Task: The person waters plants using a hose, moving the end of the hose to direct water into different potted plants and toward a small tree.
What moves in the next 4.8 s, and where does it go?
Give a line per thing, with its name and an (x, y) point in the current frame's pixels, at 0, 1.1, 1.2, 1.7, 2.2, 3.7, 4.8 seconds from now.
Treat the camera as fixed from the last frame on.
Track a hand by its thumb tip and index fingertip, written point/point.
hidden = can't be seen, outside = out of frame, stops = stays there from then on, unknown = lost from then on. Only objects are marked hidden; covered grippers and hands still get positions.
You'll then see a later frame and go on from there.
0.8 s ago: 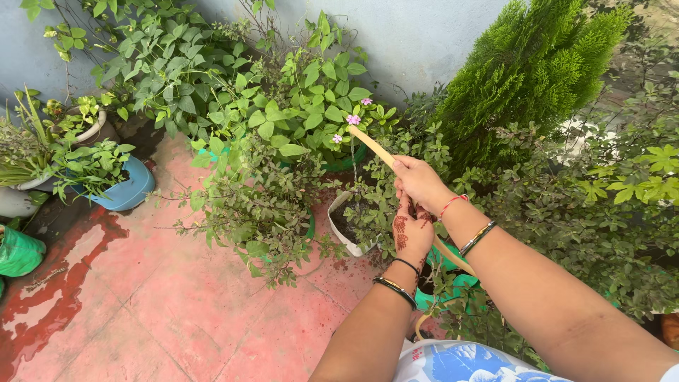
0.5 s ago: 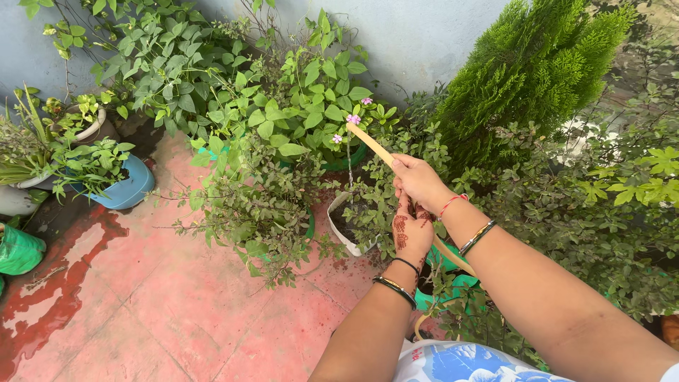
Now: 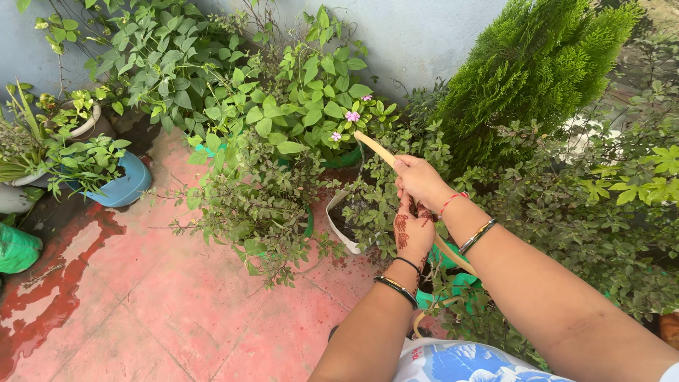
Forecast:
tan garden hose: (410, 187) (395, 192) (394, 191) (401, 186) (410, 174) (478, 152) (477, 146)
left hand: (425, 201)/(414, 185) (410, 205)/(402, 189) (409, 210)/(399, 192) (417, 199)/(402, 182) (425, 189)/(411, 172) (484, 162)/(484, 144) (482, 162)/(487, 141)
right hand: (396, 162)/(386, 165) (379, 170)/(372, 173) (379, 170)/(370, 173) (386, 164)/(378, 163) (394, 149)/(384, 150) (477, 120)/(468, 121) (479, 116)/(471, 114)

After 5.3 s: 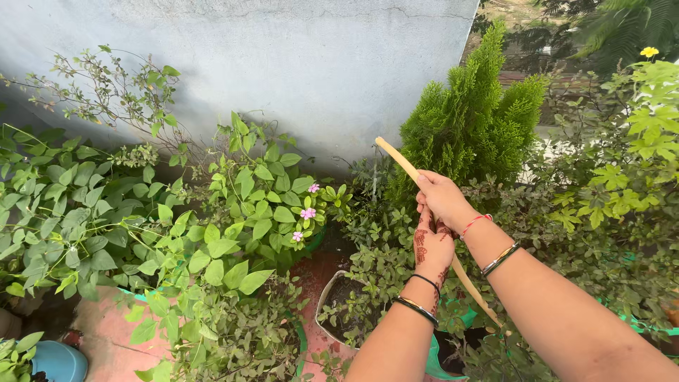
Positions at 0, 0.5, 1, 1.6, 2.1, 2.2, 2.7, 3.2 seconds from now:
tan garden hose: (432, 207) (436, 206) (432, 198) (430, 203) (429, 234) (427, 241) (416, 230) (422, 240)
left hand: (444, 224)/(435, 200) (450, 221)/(437, 198) (444, 213)/(433, 189) (439, 211)/(431, 190) (425, 216)/(417, 202) (419, 214)/(411, 200) (405, 204)/(404, 197) (395, 204)/(389, 197)
right hand: (419, 178)/(409, 176) (424, 177)/(416, 172) (419, 169)/(411, 165) (415, 169)/(405, 170) (428, 184)/(424, 178) (437, 192)/(432, 187) (435, 230)/(428, 224) (460, 253)/(453, 243)

